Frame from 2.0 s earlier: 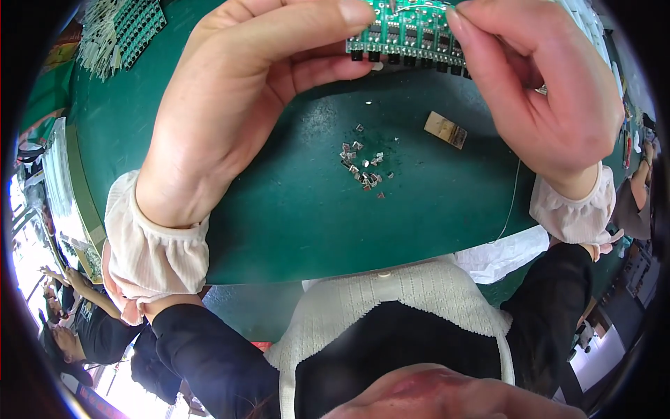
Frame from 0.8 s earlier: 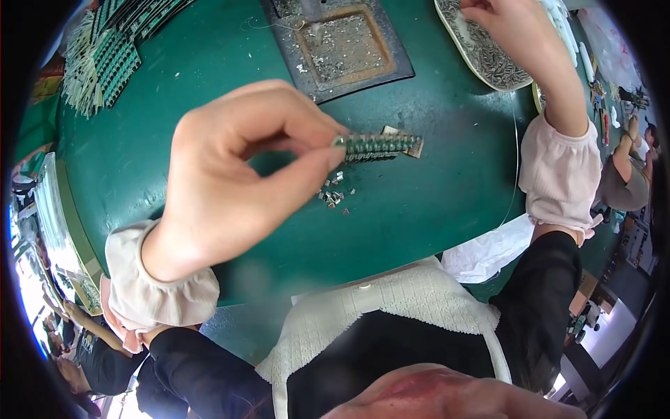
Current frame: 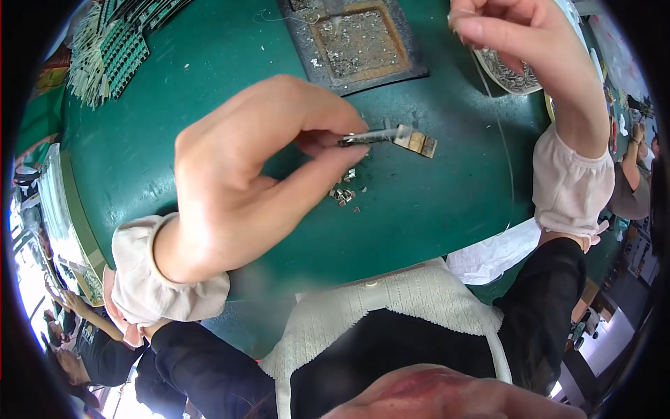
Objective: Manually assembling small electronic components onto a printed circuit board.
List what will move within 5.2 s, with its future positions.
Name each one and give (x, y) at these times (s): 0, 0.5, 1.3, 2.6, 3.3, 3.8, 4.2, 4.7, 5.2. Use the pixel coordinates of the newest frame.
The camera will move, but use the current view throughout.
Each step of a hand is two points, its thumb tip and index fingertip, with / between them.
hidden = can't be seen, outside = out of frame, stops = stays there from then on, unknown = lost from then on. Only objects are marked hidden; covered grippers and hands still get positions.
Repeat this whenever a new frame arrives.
green circuit board panel: (368, 137) (352, 110) (373, 125) (369, 93) (377, 164) (365, 129) (336, 102) (335, 111) (377, 119)
thin solder wire: (492, 94) (433, 125) (410, 42) (397, 13) (526, 149) (512, 164) (445, 128) (422, 141) (428, 44)
left hand: (330, 158)/(346, 126) (353, 186)/(367, 159) (340, 135)/(334, 106) (288, 31)/(283, 37) (348, 145)/(327, 127) (344, 166)/(361, 175) (347, 177)/(369, 145) (344, 184)/(373, 152) (325, 142)/(355, 132)
right hand: (457, 30)/(454, 24) (409, 148)/(409, 134) (428, 91)/(438, 81) (424, 36)/(435, 32) (488, 21)/(492, 19) (466, 32)/(477, 33) (423, 141)/(420, 119) (419, 149)/(412, 129) (419, 106)/(422, 86)

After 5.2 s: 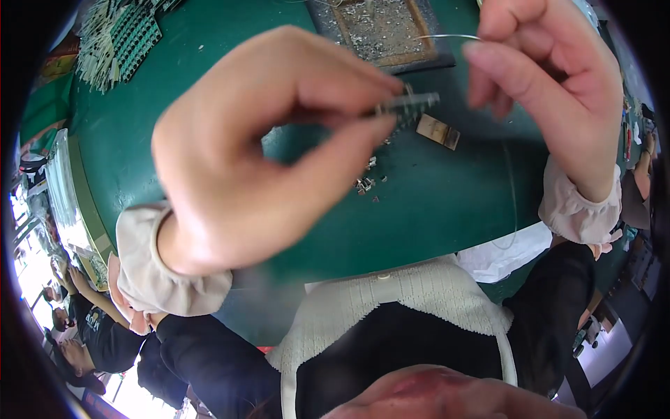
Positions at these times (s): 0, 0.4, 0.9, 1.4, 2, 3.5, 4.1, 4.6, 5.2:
green circuit board panel: (406, 107) (394, 94) (391, 90) (392, 96) (75, 162) hidden hidden hidden hidden
small tan jig block: (439, 132) (439, 132) (439, 132) (439, 132) (439, 132) (439, 132) (405, 140) (350, 117) (345, 117)
thin solder wire: (459, 36) (425, 19) (407, 13) (493, 174) (450, 44) (578, 163) (516, 148) (382, 135) (399, 45)
left hand: (350, 128)/(384, 118) (326, 40)/(333, 32) (333, 33)/(320, 29) (340, 43)/(328, 41) (67, 167)/(60, 159) (378, 158)/(386, 142) (365, 149)/(373, 135) (331, 130)/(336, 111) (332, 128)/(335, 106)
right hand: (447, 97)/(451, 77) (454, 44)/(462, 33) (430, 42)/(437, 26) (436, 28)/(446, 12) (469, 53)/(476, 52) (569, 79)/(576, 67) (574, 76)/(579, 70) (410, 145)/(409, 127) (420, 73)/(412, 47)

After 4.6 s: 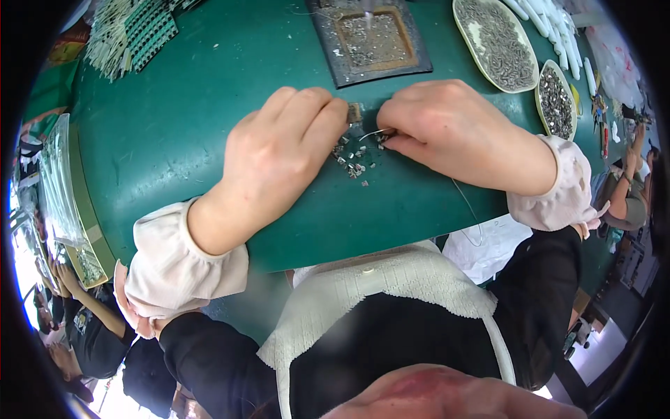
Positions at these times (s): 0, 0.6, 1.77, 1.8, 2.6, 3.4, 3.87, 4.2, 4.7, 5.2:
small tan jig block: (352, 112) (345, 113) (350, 120) (349, 119) (360, 130) (386, 139) (377, 125) (367, 129) (363, 126) (363, 133)
thin solder wire: (374, 133) (391, 58) (385, 85) (385, 99) (389, 134) (389, 122) (390, 113) (382, 113) (374, 111) (371, 116)
left hand: (330, 127)/(337, 109) (330, 126)/(335, 106) (337, 130)/(338, 112) (336, 130)/(336, 112) (352, 140)/(344, 125) (372, 137)/(368, 134) (279, 36)/(272, 37) outside outside unknown
right hand: (397, 142)/(397, 126) (407, 82)/(402, 59) (404, 107)/(407, 89) (407, 119)/(409, 99) (406, 141)/(403, 128) (391, 149)/(385, 127) (396, 139)/(387, 111) (387, 137)/(379, 112) (382, 134)/(373, 110) (378, 139)/(371, 115)

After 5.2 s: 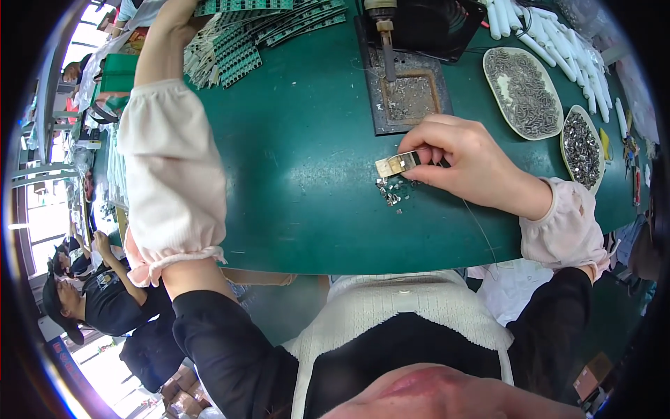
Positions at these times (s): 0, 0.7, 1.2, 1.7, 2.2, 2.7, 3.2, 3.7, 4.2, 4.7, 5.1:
small tan jig block: (398, 163) (402, 165) (403, 161) (413, 130) (413, 135) (404, 125) hidden hidden hidden hidden hidden
thin solder wire: (408, 153) (414, 158) (416, 152) (438, 135) (433, 149) (423, 118) (424, 91) (426, 92) (424, 98) (413, 164) (419, 166)
green circuit board panel: (246, 5) (324, 93) (344, 101) (384, 95) (389, 104) (384, 91) (398, 89) (399, 91) (396, 92) (391, 92) (387, 95)
circuit board panel with pale backing: hidden (301, 87) (284, 89) stops
left hand: outside (338, 130)/(343, 125) (344, 89)/(334, 101) (386, 112)/(391, 93) (391, 133)/(398, 112) (387, 111)/(382, 87) (382, 89)/(375, 62) (385, 87)/(374, 62) (382, 88)/(373, 62) (381, 99)/(379, 73) (382, 112)/(381, 88)
right hand: (413, 172)/(407, 151) (420, 177)/(411, 152) (424, 168)/(415, 146) (429, 141)/(421, 115) (422, 149)/(413, 121) (439, 129)/(445, 117) (440, 110)/(444, 103) (441, 108)/(444, 99) (431, 116)/(439, 107) (427, 167)/(421, 155) (432, 165)/(423, 154)

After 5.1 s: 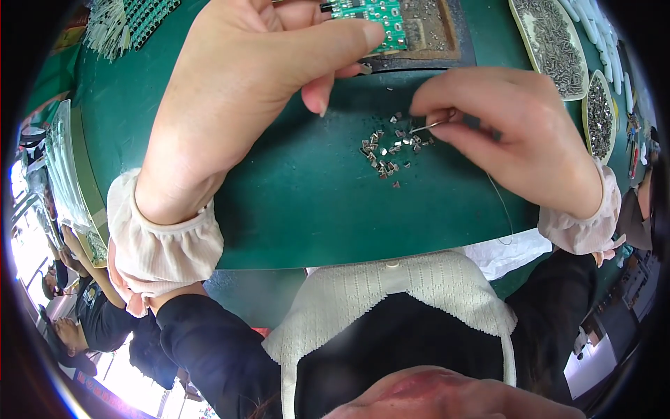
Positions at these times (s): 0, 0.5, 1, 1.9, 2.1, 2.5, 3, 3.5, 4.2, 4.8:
small tan jig block: hidden (426, 70) (436, 64) hidden hidden hidden hidden hidden hidden (432, 31)
thin solder wire: (425, 127) (457, 72) (457, 43) (448, 18) (447, 18) (495, 156) (496, 162) (444, 47) (474, 162) (496, 35)
green circuit board panel: (377, 19) (390, 36) (393, 33) (404, 26) (409, 26) (415, 26) (415, 29) (410, 30) (389, 38) (399, 43)
left hand: (371, 46)/(364, 8) (384, 80)/(392, 31) (390, 65)/(392, 29) (389, 34)/outside (385, 26)/outside (397, 9)/outside (399, 13)/outside (404, 17)/outside (382, 29)/outside (398, 53)/(386, 20)
right hand: (443, 125)/(433, 111) (454, 84)/(449, 69) (452, 92)/(445, 54) (463, 46)/(473, 30) (467, 46)/(476, 35) (463, 45)/(471, 22) (454, 30)/(473, 21) (459, 108)/(453, 96) (428, 95)/(435, 84) (434, 58)/(455, 56)

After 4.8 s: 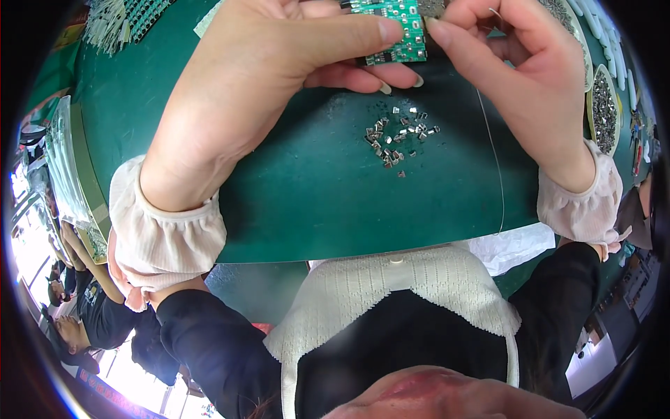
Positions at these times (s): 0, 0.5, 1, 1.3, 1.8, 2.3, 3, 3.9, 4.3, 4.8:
small tan jig block: (429, 10) (432, 22) (435, 38) (424, 25) hidden hidden hidden hidden (433, 41) (442, 41)
thin solder wire: (494, 13) (492, 12) (490, 20) (465, 109) outside (497, 131) (498, 146) (480, 137) (481, 119) (502, 139)
green circuit board panel: (396, 23) (395, 22) (396, 32) (389, 26) (397, 11) (399, 11) (385, 18) (386, 33) (398, 35) (406, 44)
left hand: (395, 30)/(382, 2) (383, 14)/outside (416, 45)/outside (384, 34)/outside outside outside outside (379, 16)/outside (399, 30)/outside (388, 30)/(392, 4)
right hand: (433, 37)/(453, 34) (426, 30)/(463, 8) (441, 65)/(436, 24) (421, 46)/(422, 4) (445, 16)/(460, 4) (445, 11)/outside (461, 97)/(459, 72) (452, 106)/(453, 88) (451, 82)/(462, 64) (431, 49)/(449, 29)

